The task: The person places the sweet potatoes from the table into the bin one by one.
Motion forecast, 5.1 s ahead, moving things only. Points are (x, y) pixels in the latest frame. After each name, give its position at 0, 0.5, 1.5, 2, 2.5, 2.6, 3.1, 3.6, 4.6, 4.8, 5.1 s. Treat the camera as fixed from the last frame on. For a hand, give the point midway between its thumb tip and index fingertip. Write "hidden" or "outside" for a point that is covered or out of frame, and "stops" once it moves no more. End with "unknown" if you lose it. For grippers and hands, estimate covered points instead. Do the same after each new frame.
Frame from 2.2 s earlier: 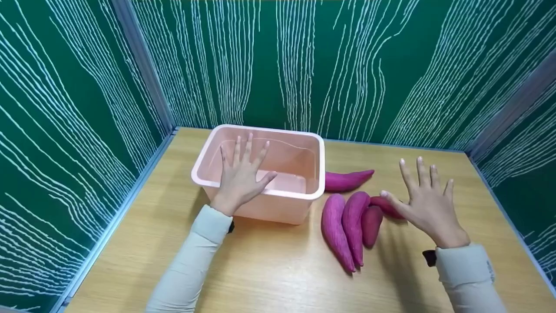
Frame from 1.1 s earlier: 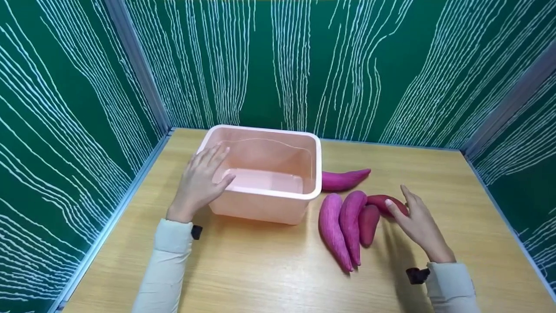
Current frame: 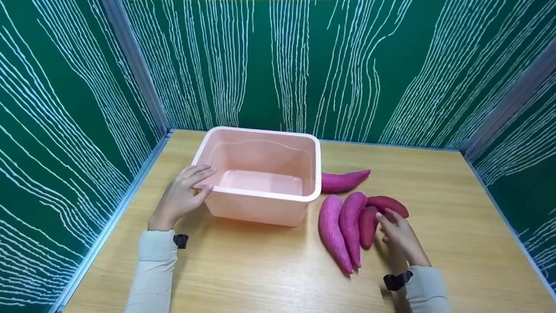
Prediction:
short dark red sweet potato: (367, 227) (367, 227) (366, 226) (367, 226) (370, 216) (371, 213) (363, 197) (350, 178) (323, 160) (316, 157) (307, 156)
left hand: (226, 176) (223, 183) (220, 186) stops
right hand: (394, 209) (388, 211) (382, 211) (383, 210) (386, 199) (386, 196) (380, 179) (365, 163) (334, 142) (328, 140) (319, 139)

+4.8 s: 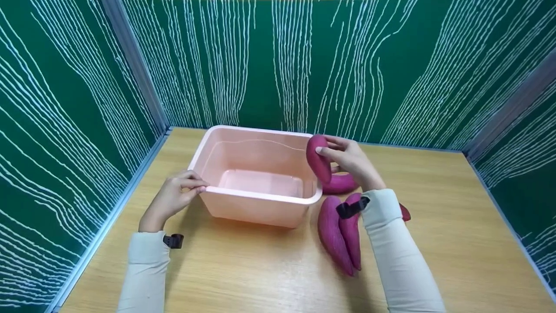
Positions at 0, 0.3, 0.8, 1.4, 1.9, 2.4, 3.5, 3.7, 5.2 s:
short dark red sweet potato: (318, 159) (309, 157) (303, 155) (295, 155) (291, 154) (290, 155) (242, 186) stops
right hand: (330, 141) (321, 140) (314, 138) (307, 139) (303, 140) (303, 141) (305, 142) (310, 141) (376, 164)

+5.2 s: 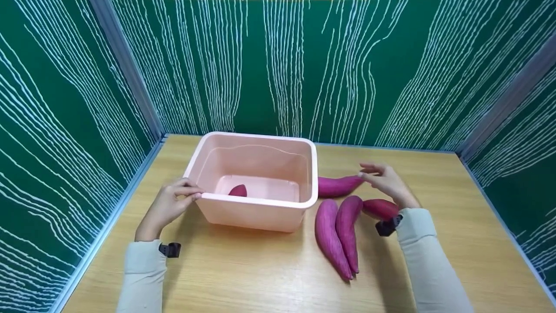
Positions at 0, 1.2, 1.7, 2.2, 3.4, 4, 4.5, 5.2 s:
tapered dark red sweet potato: (382, 210) (382, 208) (382, 209) (384, 209) (386, 209) (387, 207) (381, 202) (374, 190)
right hand: (370, 167) (395, 201) (394, 203) (396, 204) (399, 203) (402, 203) (397, 200) (390, 187)

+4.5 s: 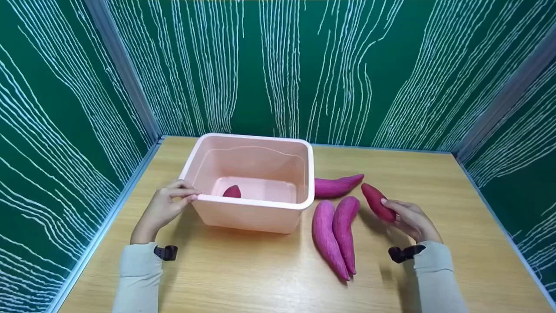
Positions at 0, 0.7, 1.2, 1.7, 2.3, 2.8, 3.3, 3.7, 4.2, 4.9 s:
tapered dark red sweet potato: (378, 203) (371, 191) (363, 179) (352, 168) (338, 159) (326, 155) (311, 153) (300, 153) (289, 152) (282, 153)
right hand: (393, 201) (387, 187) (379, 176) (367, 166) (352, 154) (340, 150) (325, 149) (313, 148) (302, 148) (295, 148)

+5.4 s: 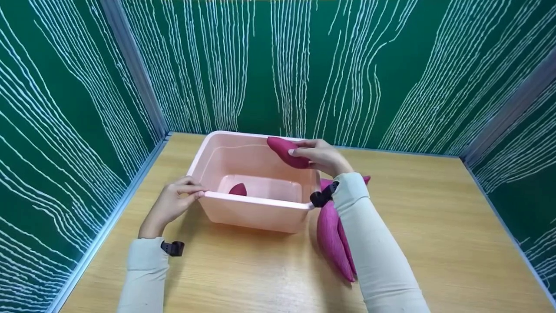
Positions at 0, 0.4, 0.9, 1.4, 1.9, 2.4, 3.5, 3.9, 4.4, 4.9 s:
tapered dark red sweet potato: (288, 153) (289, 154) (269, 195) stops
right hand: (301, 148) (301, 150) (305, 150) (307, 150) (309, 150) (311, 150) (343, 161) (362, 176) (376, 191) (370, 206)

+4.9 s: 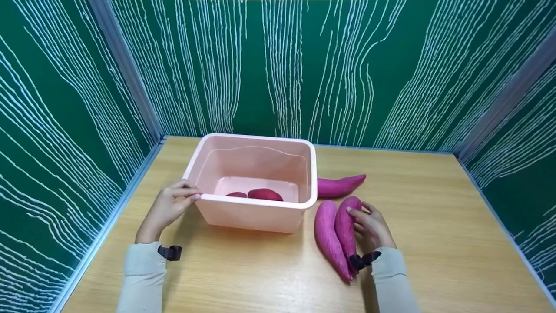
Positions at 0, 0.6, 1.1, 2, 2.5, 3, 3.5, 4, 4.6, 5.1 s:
long magenta sweet potato: (345, 230) (344, 230) (344, 230) (345, 231) (347, 231) (352, 227) (357, 220) (358, 212) (355, 202) (347, 188)
right hand: (366, 204) (363, 204) (364, 205) (362, 207) (364, 207) (369, 203) (369, 197) (369, 191) (365, 181) (356, 167)

